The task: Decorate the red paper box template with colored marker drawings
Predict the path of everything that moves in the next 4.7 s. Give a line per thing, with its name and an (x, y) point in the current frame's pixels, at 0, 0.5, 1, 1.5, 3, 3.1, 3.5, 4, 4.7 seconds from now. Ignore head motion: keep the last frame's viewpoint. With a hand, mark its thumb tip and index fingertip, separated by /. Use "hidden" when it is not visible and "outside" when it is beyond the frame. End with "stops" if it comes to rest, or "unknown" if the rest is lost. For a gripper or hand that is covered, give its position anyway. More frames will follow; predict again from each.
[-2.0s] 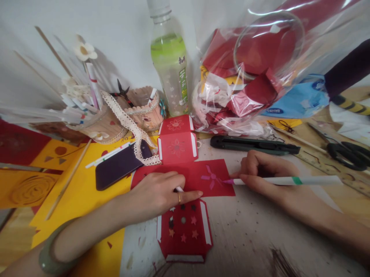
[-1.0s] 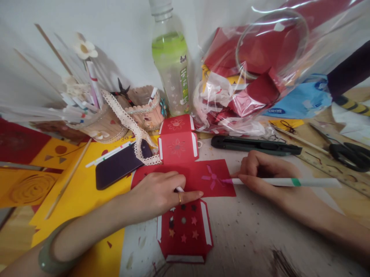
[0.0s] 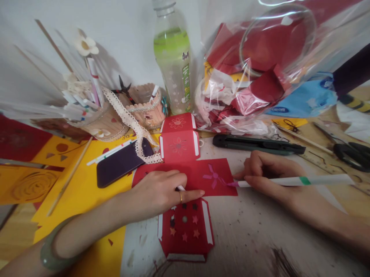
white marker with pink tip and green band: (287, 182) (283, 180) (280, 180) (283, 181) (297, 176) (295, 177) (285, 185) (276, 191) (276, 189)
small white marker cap: (181, 188) (181, 188) (181, 188) (181, 188) (181, 188) (181, 189) (183, 191) (183, 191) (183, 195)
left hand: (185, 192)/(205, 191) (186, 193)/(205, 191) (187, 194)/(204, 191) (186, 194)/(204, 191) (186, 193)/(205, 191) (185, 192)/(205, 191) (186, 192)/(204, 190) (190, 194)/(204, 190) (191, 200)/(195, 192)
right hand: (241, 172)/(265, 182) (237, 170)/(258, 180) (238, 171)/(258, 181) (239, 171)/(261, 182) (246, 160)/(261, 173) unknown

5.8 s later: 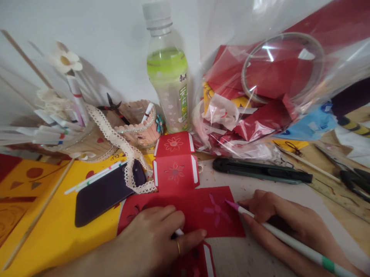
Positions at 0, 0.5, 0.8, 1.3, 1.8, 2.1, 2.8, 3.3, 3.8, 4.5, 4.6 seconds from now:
white marker with pink tip and green band: (294, 242) (285, 248) (296, 246) (291, 244) (285, 249) (286, 249) (292, 245) (293, 249) (294, 247) (318, 233) (339, 222)
small white marker cap: (179, 232) (179, 232) (179, 233) (179, 232) (179, 232) (179, 232) (179, 233) (179, 233) (179, 233) (177, 226) (170, 216)
left hand: (192, 252)/(192, 229) (187, 240)/(196, 228) (186, 237)/(192, 228) (188, 240)/(200, 229) (189, 242)/(197, 229) (187, 241)/(195, 229) (188, 238)/(194, 228) (188, 242)/(200, 230) (189, 241)/(194, 228) (186, 236)/(208, 230) (181, 233)/(206, 221)
right hand: (244, 214)/(263, 230) (243, 219)/(262, 239) (245, 216)/(266, 232) (241, 218)/(260, 234) (241, 220)/(258, 238) (242, 221)/(260, 238) (242, 217)/(262, 232) (246, 218)/(266, 233) (246, 218)/(265, 232) (272, 210)/(285, 219) (283, 200)/(289, 203)

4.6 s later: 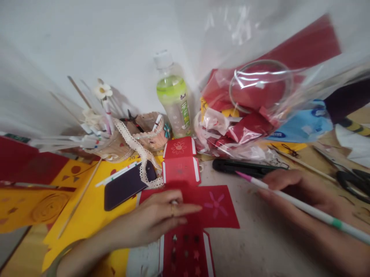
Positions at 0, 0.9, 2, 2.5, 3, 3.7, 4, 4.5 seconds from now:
white marker with pink tip and green band: (303, 206) hidden (270, 225) (269, 226) (270, 226) (268, 228) (269, 228) (274, 230)
small white marker cap: (175, 203) outside (192, 208) stops
left hand: (183, 216)/(203, 209) outside (191, 218)/(204, 210) stops

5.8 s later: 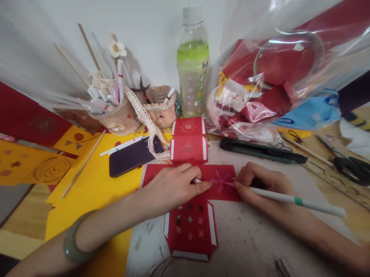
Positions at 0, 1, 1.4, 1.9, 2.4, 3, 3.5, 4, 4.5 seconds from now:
white marker with pink tip and green band: (283, 198) (282, 195) (281, 195) (280, 196) (279, 196) (277, 198) (280, 197) (282, 197) (328, 183)
left hand: (196, 186)/(210, 183) (199, 187)/(211, 182) (198, 185)/(211, 182) (199, 186)/(211, 182) (197, 186)/(211, 183) (196, 185)/(210, 183) (197, 186)/(211, 183) (197, 185)/(211, 183) (195, 179)/(208, 173)
right hand: (234, 180)/(250, 193) (234, 179)/(248, 189) (234, 180)/(248, 190) (232, 179)/(245, 190) (230, 180)/(242, 190) (229, 181)/(243, 191) (230, 180)/(244, 191) (232, 181)/(247, 191) (264, 159)/(278, 175)

